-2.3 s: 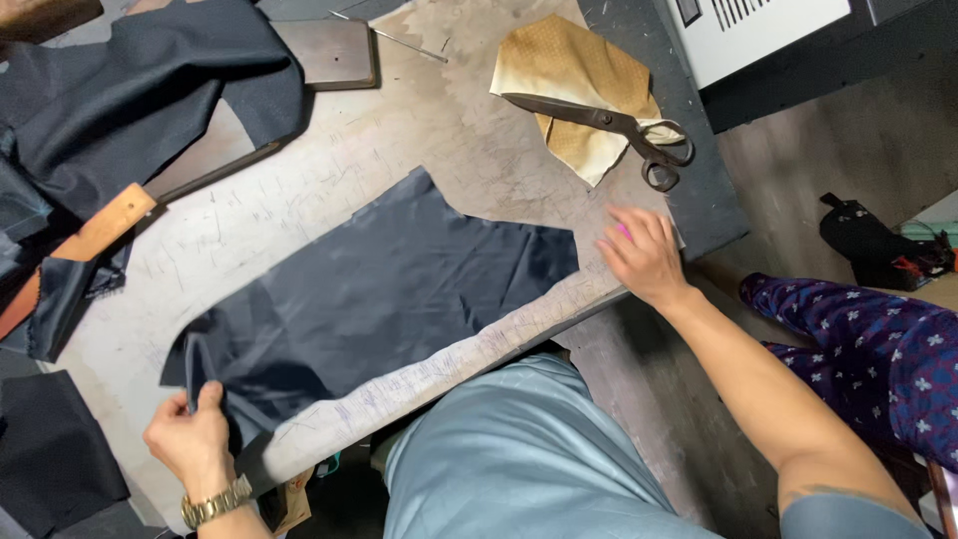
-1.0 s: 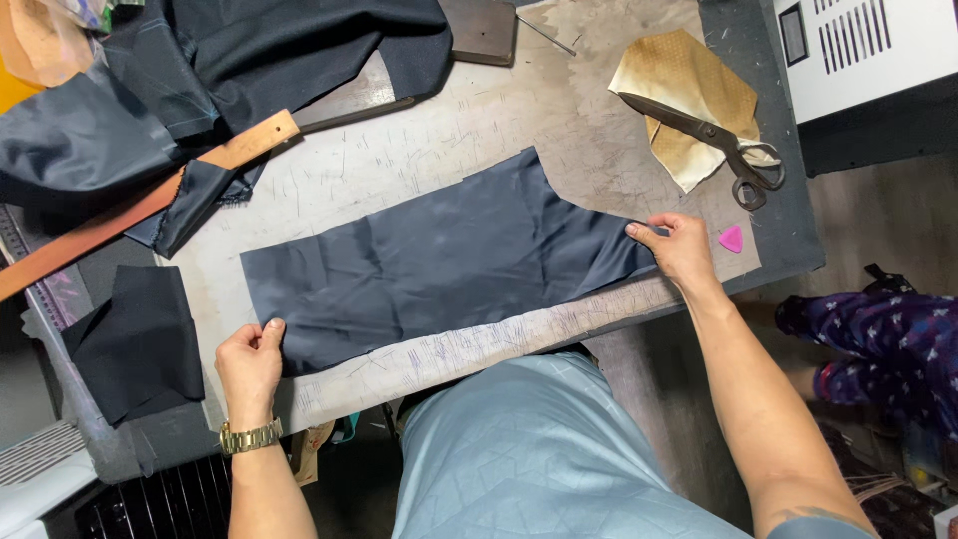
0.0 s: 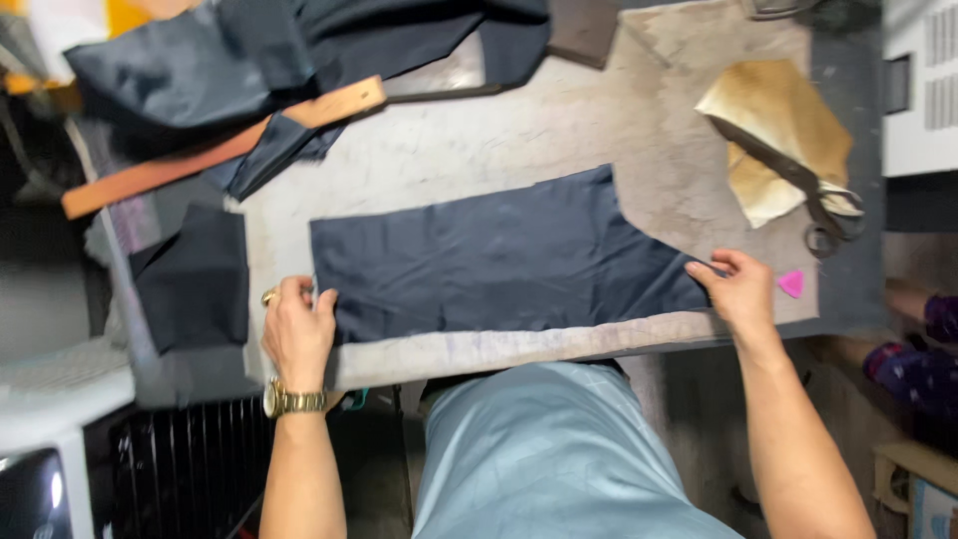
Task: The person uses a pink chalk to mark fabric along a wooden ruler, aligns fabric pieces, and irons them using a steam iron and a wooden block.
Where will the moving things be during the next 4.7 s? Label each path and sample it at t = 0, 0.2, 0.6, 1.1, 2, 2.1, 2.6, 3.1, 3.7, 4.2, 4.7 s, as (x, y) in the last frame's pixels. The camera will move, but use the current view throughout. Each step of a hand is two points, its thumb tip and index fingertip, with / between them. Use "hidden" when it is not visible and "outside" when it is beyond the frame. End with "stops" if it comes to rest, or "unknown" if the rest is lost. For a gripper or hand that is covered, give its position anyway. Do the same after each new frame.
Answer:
steam iron: hidden outside outside outside (581, 221) (518, 246) (390, 273) (358, 274) (350, 293) (490, 227) (448, 312)
dark wooden pressing block: (584, 30) (584, 30) (584, 30) outside (336, 288) (301, 309) (258, 368) (258, 368) (242, 368) stops
left hand: (333, 290)/(315, 284) (411, 216)/(410, 207) (547, 68)/(585, 14) (598, 29)/outside (363, 303)/(307, 274) (330, 328)/(277, 304) (286, 382)/(239, 367) (287, 380)/(238, 367) (279, 374)/(219, 370) (282, 373)/(225, 369) (283, 372)/(228, 366)
right hand: (689, 264)/(710, 252) (719, 225)/(732, 219) (817, 1)/outside outside (562, 196)/(584, 204) (492, 241)/(522, 229) (333, 286)/(369, 269) (287, 289)/(334, 271) (287, 318)/(323, 293) (452, 222)/(494, 215) (413, 363)/(440, 334)

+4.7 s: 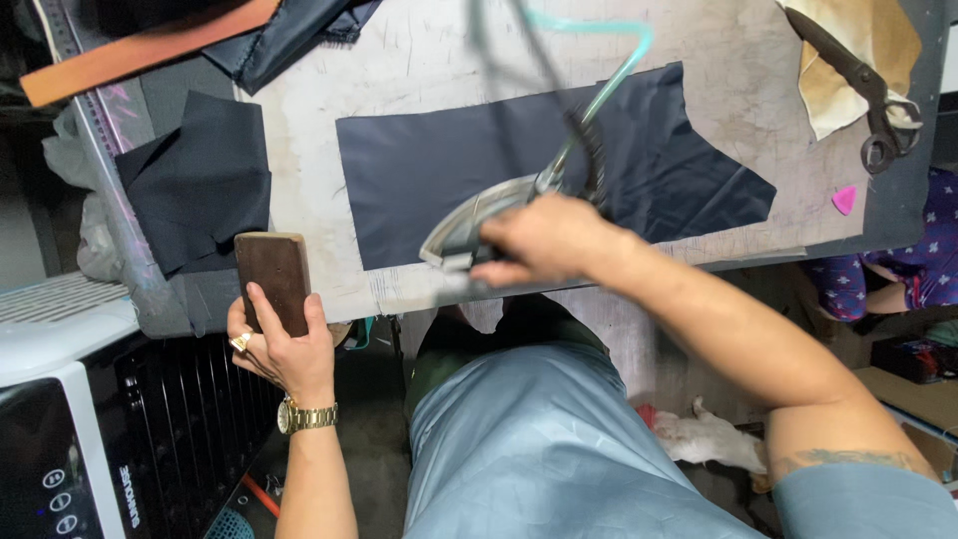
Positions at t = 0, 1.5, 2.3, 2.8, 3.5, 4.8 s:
steam iron: (494, 228) (604, 234) (762, 206) (677, 115) (693, 198) (579, 235)
dark wooden pressing block: (274, 287) (310, 275) (306, 274) (307, 274) (306, 272) (307, 280)
left hand: (314, 295)/(254, 286) (337, 289)/(302, 276) stops
right hand: (477, 274)/(501, 244) (575, 276)/(605, 243) (753, 223)/(768, 202) (668, 81)/(698, 90) (688, 181)/(717, 193) (552, 266)/(591, 243)

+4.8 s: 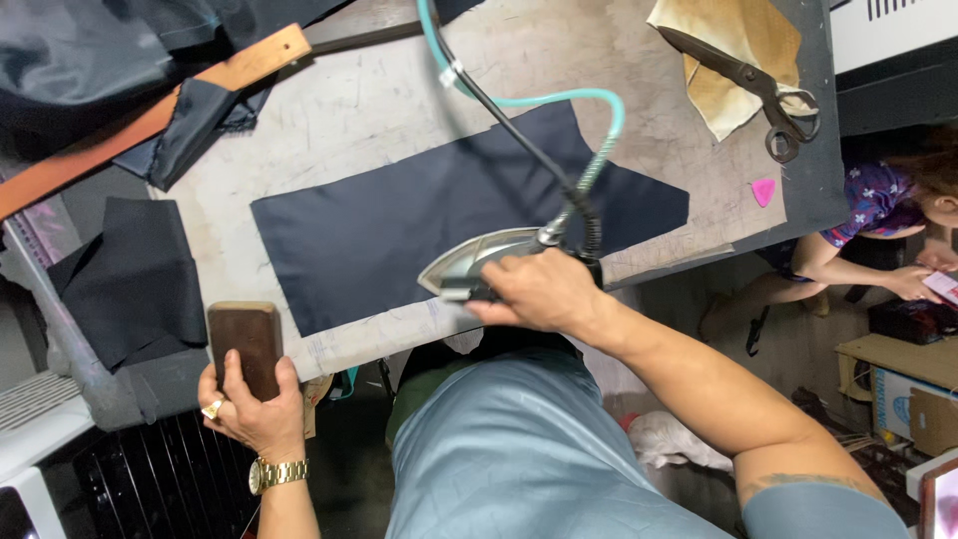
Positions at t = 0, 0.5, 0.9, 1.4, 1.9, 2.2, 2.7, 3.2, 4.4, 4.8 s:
steam iron: (497, 269) (390, 286) (288, 345) (325, 301) (256, 216) (272, 298) (268, 294) (467, 174) (349, 211) (526, 161)
dark wooden pressing block: (245, 352) (207, 365) (198, 371) stops
left hand: (281, 359)/(235, 355) (249, 371)/(198, 370) (239, 372)/(185, 375) (237, 374)/(184, 377) (237, 370)/(185, 378) (236, 373)/(183, 376) (239, 371)/(185, 374) (232, 369)/(186, 377) (238, 368)/(191, 372) (228, 367)/(188, 373)
right hand: (471, 306)/(506, 277) (374, 314)/(410, 288) (276, 377)/(307, 343) (319, 321)/(350, 294) (199, 204)/(260, 192) (239, 316)/(293, 290) (240, 307)/(282, 279) (443, 151)/(490, 150) (309, 210)/(361, 192) (508, 142)/(559, 140)

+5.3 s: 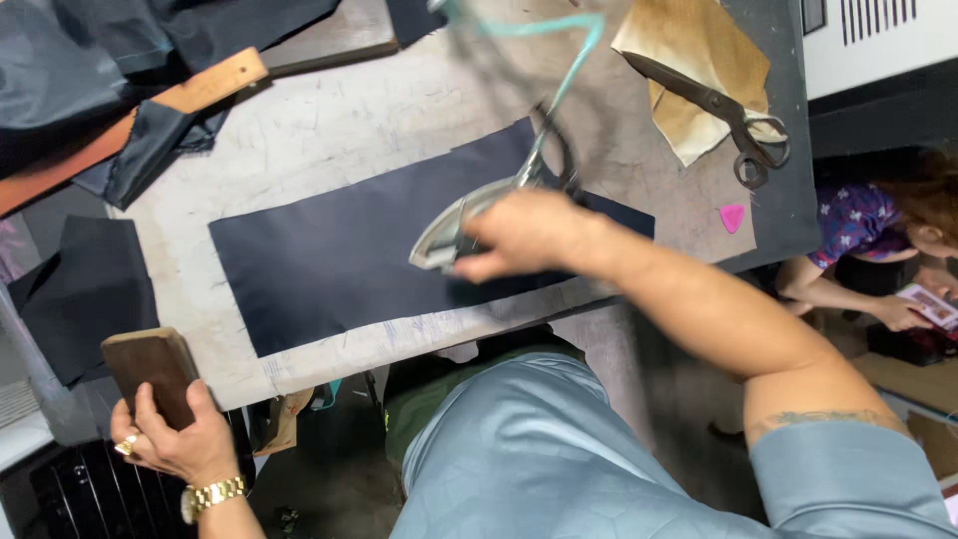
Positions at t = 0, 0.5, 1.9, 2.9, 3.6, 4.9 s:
navy cut fabric panel: (412, 247) (412, 247) (412, 247) (383, 162) (414, 234) (396, 248)
steam iron: (482, 228) (576, 233) (606, 56) (613, 69) (613, 69) (560, 115)
dark wooden pressing block: (154, 380) (297, 311) (490, 194) hidden (417, 80) (208, 337)
left hand: (192, 382)/(154, 386) (326, 327)/(289, 312) (488, 229)/(500, 181) (222, 249)/(235, 237) (216, 332)/(194, 334) (247, 351)/(207, 346)
right hand: (461, 271)/(485, 241) (558, 220)/(593, 230) (597, 42)/(607, 22) (583, 165)/(595, 144) (567, 214)/(602, 176) (522, 88)/(531, 90)

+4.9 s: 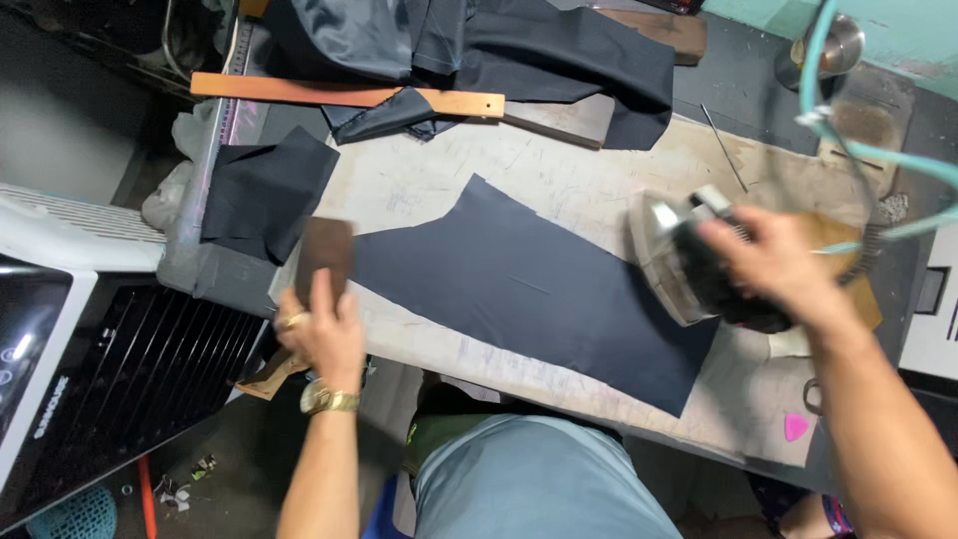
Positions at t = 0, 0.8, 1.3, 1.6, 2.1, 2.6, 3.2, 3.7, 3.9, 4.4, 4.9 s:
steam iron: (707, 262) (337, 271) (446, 285) (388, 289) (418, 231) (461, 239) (604, 295) (497, 279) (499, 233) (664, 302) (581, 348)
dark wooden pressing block: (323, 266) (265, 271) (259, 264) (258, 264) (310, 276) (306, 274) (311, 274) stops
left hand: (353, 295)/(330, 273) (280, 297)/(247, 278) (283, 293)/(247, 276) (283, 293)/(248, 275) (326, 303)/(302, 281) (326, 305)/(301, 282) (332, 305)/(308, 283) (331, 305)/(307, 285) (332, 307)/(308, 286) stops
right hand: (699, 229)/(700, 233) (303, 277)/(327, 257) (426, 293)/(452, 272) (370, 310)/(393, 288) (402, 233)/(434, 217) (442, 256)/(475, 241) (591, 279)/(628, 294) (468, 288)/(507, 277) (469, 217)/(507, 219) (658, 274)/(687, 304) (541, 373)/(573, 357)

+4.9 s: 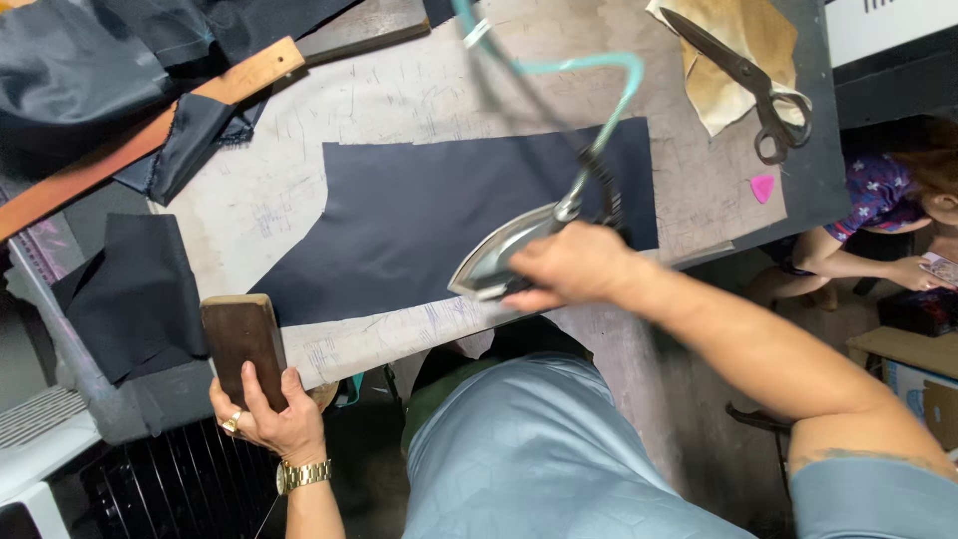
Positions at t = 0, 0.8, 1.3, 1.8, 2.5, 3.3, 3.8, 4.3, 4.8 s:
navy cut fabric panel: (457, 222) (457, 222) (457, 222) (457, 222) (457, 222) (457, 222) (503, 201) (295, 97) (449, 193)
steam iron: (524, 258) (643, 191) (265, 297) (296, 325) (827, 104) outside outside stops
dark wooden pressing block: (244, 352) (249, 350) (198, 402) (226, 360) (626, 215) (461, 22) stops
left hand: (286, 365)/(250, 365) (284, 367)/(254, 363) (265, 401)/(219, 401) (287, 367)/(249, 362) (584, 263)/(589, 232) (394, 142)/(379, 114) (356, 257)/(357, 267) (286, 245)/(288, 235) (318, 278)/(330, 258)
right hand: (508, 299)/(528, 263) (625, 163)/(657, 179) (306, 249)/(342, 230) (322, 303)/(360, 271) (716, 105)/(718, 123) outside (446, 320)/(438, 252) (283, 88)/(314, 88) (614, 167)/(625, 160)

